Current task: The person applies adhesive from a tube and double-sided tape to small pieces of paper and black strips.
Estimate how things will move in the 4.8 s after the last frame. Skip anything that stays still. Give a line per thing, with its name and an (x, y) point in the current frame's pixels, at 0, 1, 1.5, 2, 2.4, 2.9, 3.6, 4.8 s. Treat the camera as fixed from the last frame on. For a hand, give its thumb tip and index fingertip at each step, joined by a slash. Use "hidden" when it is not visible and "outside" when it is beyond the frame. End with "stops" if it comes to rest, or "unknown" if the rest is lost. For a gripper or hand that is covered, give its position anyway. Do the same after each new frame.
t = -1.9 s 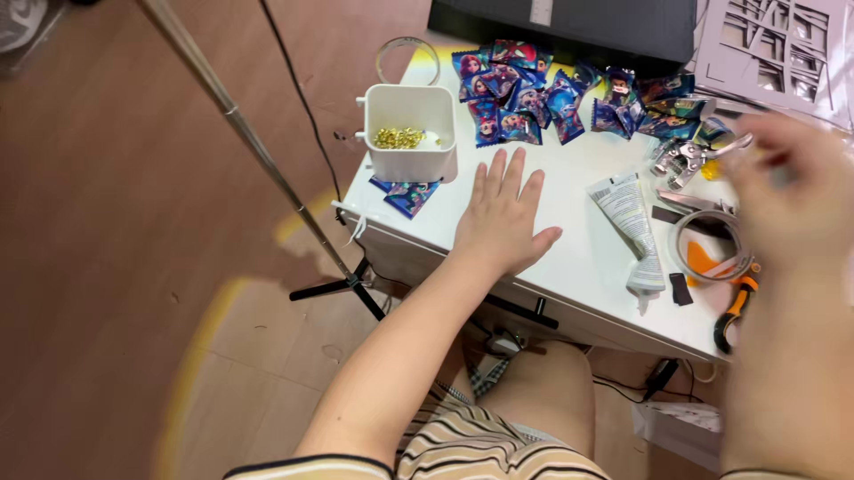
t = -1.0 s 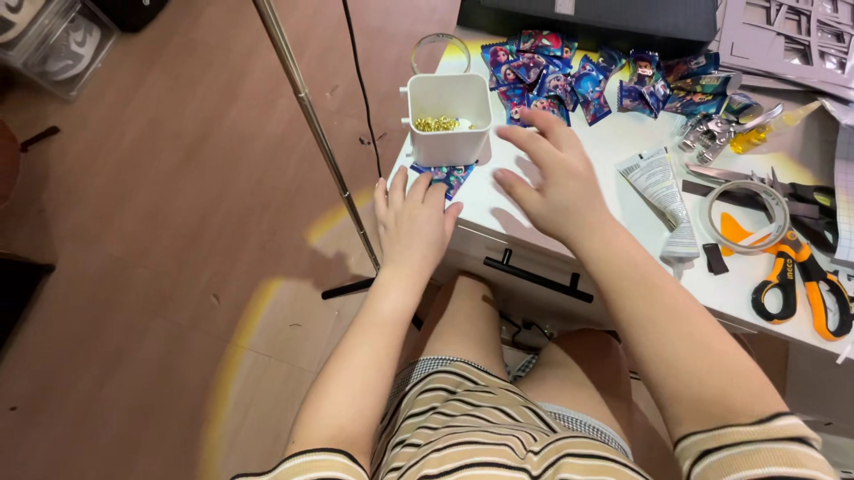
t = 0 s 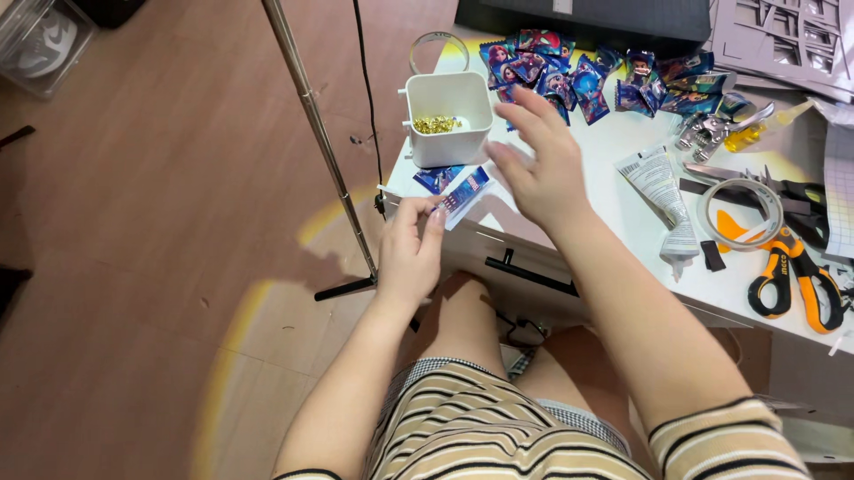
small paper wrapper, blue print with white back: (464, 196) (603, 263) (594, 264) (610, 217) (614, 213) (610, 235) (603, 213) (599, 229)
silver glue tube: (660, 200) (660, 200) (660, 200) (662, 187) (657, 201) (749, 202) (738, 209) (719, 225)
left hand: (437, 212)/(437, 214) (583, 263)/(574, 235) (576, 270)/(574, 214) (590, 230)/(608, 207) (586, 222)/(620, 175) (590, 235)/(608, 210) (586, 208)/(583, 209) (592, 238)/(606, 210)
right hand: (492, 143)/(496, 108) (628, 279)/(659, 242) (628, 272)/(642, 247) (680, 206)/(698, 185) (659, 220)/(676, 198) (724, 217)/(722, 205) (714, 221)/(696, 207) (653, 228)/(679, 210)

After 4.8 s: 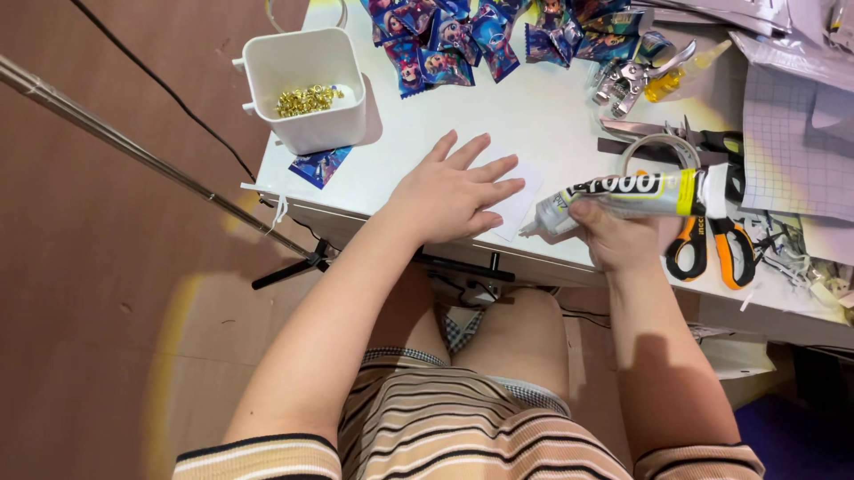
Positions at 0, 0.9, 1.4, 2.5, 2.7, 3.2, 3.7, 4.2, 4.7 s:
silver glue tube: (634, 193) (615, 206) (616, 207) (627, 194) (632, 194) (635, 185) (639, 180) (646, 179) (648, 188)
right hand: (568, 201)/(593, 178) (547, 207)/(563, 209) (550, 203)/(574, 202) (565, 182)/(593, 178) (565, 178)/(595, 175) (586, 173)/(614, 169) (592, 164)/(626, 163) (586, 164)/(627, 161) (597, 175)/(641, 159)

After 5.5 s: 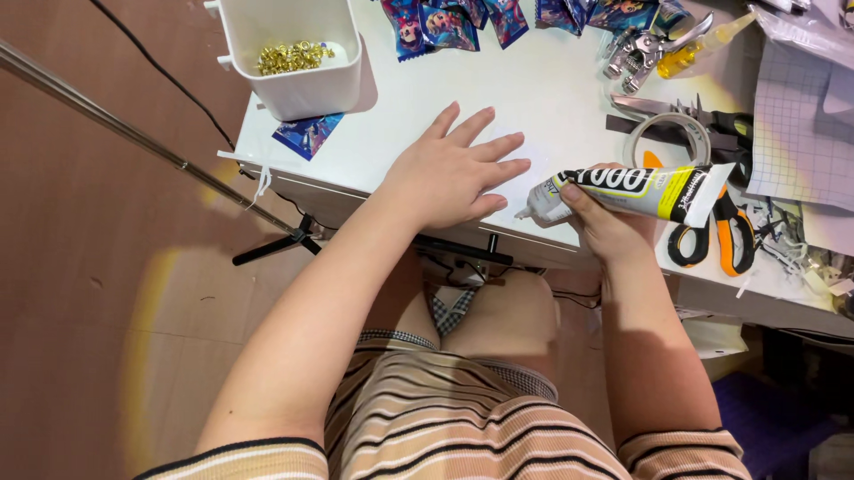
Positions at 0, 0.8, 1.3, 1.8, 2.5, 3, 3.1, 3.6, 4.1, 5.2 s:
silver glue tube: (627, 191) (637, 182) (640, 176) (643, 173) (645, 166) (649, 163) (649, 162) (653, 159) (660, 158) (597, 216)
right hand: (561, 187)/(582, 180) (570, 172)/(597, 169) (575, 159)/(606, 152) (580, 151)/(614, 141) (580, 144)/(616, 134) (600, 137)/(624, 135) (596, 141)/(623, 137) (611, 137)/(629, 136) (615, 134)/(638, 129) (556, 178)/(579, 155)

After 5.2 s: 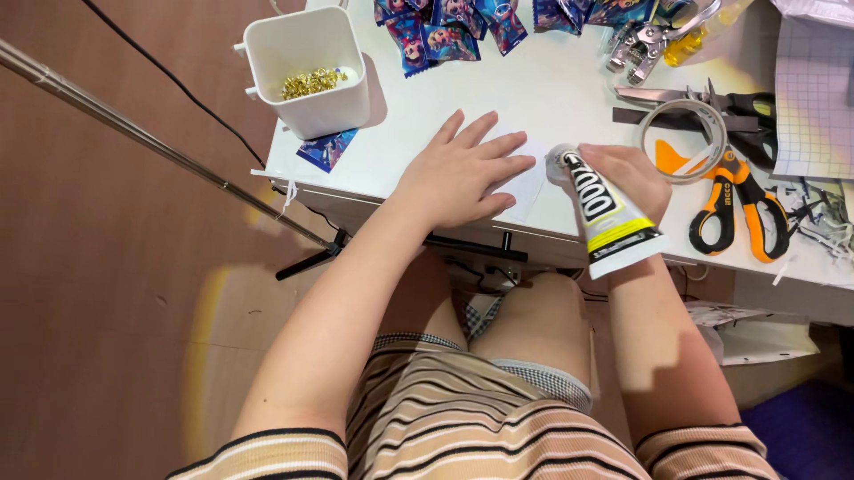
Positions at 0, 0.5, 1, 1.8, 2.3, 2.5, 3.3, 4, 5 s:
small paper wrapper, blue print with white back: (522, 187) (528, 155) (538, 108) (508, 93) (523, 74) (548, 67) (553, 105) (518, 165) (521, 165)
silver glue tube: (600, 207) (716, 158) (711, 155) (706, 152) (705, 152) (710, 152) (735, 161) (636, 66) (546, 125)
left hand: (514, 200)/(529, 161) (513, 174)/(526, 137) (514, 89)/(523, 95) (473, 78)/(500, 72) (487, 47)/(520, 26) (456, 28)/(490, 0) (540, 118)/(525, 107) (499, 149)/(508, 135) (469, 113)/(491, 91)
right hand: (557, 173)/(577, 149) (722, 152)/(651, 124) (705, 147)/(630, 133) (692, 143)/(652, 123) (692, 141)/(659, 119) (699, 139)/(634, 133) (747, 158)/(658, 149) (620, 81)/(635, 60) (583, 126)/(559, 99)

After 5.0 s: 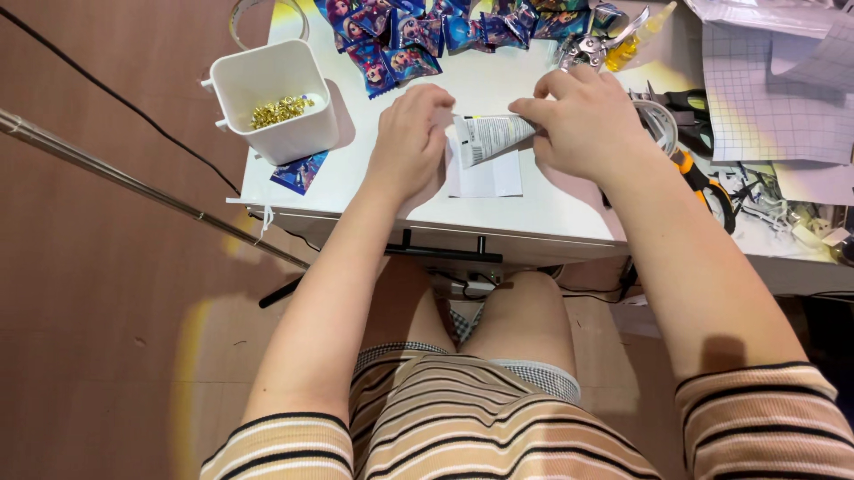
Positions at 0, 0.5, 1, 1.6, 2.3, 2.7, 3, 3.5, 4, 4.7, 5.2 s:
white double-sided tape roll: (643, 135) (643, 135) (643, 135) (643, 135) (643, 135) (643, 135) (643, 135) (631, 135) (624, 222) (641, 244) (626, 277)
small black strip: (608, 190) (608, 190) (579, 200) (568, 231) (570, 235) (555, 245) (526, 246) (534, 262) (545, 258) (533, 276) (543, 285)
small black strip: hidden hidden hidden (586, 226) (575, 233) (591, 212) (572, 207) stops
left hand: (431, 127)/(450, 106) (436, 118)/(443, 107) (555, 252)/(556, 224) (568, 238)/(571, 221) (558, 245)/(558, 240) (542, 248)/(546, 240) (512, 246)/(517, 244) (520, 261)/(526, 259) (533, 254)/(542, 255) (520, 275)/(521, 271) (530, 285)/(535, 282)
right hand: (538, 132)/(514, 109) (624, 189)/(631, 180) (589, 210)/(589, 208) (597, 234)/(590, 231) (569, 251)/(573, 239) (609, 213)/(606, 207) (560, 218)/(571, 206) (601, 157)/(611, 154) (614, 255)/(618, 245) (575, 269)/(592, 252) (541, 294)/(557, 278)

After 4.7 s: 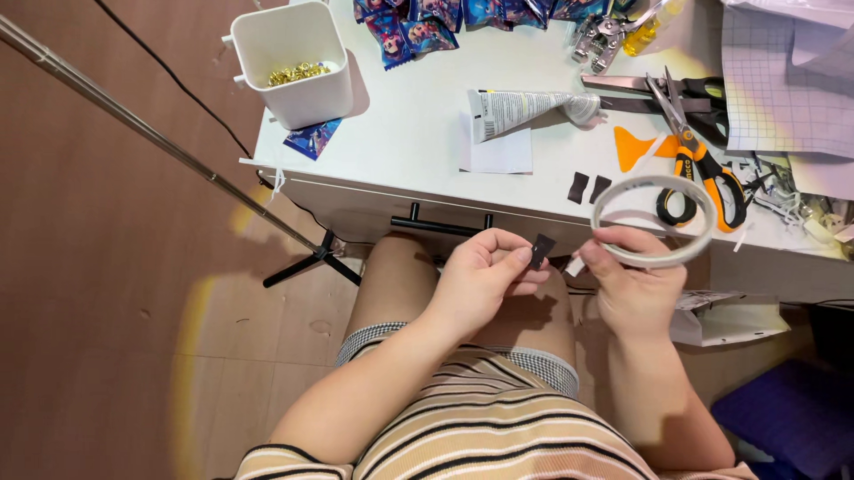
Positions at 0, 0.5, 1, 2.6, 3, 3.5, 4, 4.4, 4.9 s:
white double-sided tape roll: (653, 221) (635, 252) (636, 264) (792, 298) (776, 290) (764, 285) (696, 252) (753, 257) (712, 243)
small black strip: (540, 251) (550, 260) (547, 261) (513, 173) (503, 146) stops
small black strip: (578, 187) (578, 187) (578, 187) (578, 187) (578, 187) (578, 187) (578, 187) (583, 198) (590, 211)
left hand: (528, 250)/(529, 247) (537, 261)/(542, 259) (542, 277)/(538, 261) (501, 187)/(511, 190) (490, 147)/(502, 141) (480, 141)/(479, 147) (615, 261)/(613, 261) (578, 231)/(590, 182) (577, 220)/(571, 225)
right hand: (584, 246)/(602, 230) (548, 269)/(565, 253) (549, 263)/(565, 255) (693, 304)/(728, 313) (696, 294)/(699, 284) (691, 297)/(692, 280) (636, 265)/(641, 243) (679, 247)/(697, 247) (631, 244)/(659, 236)

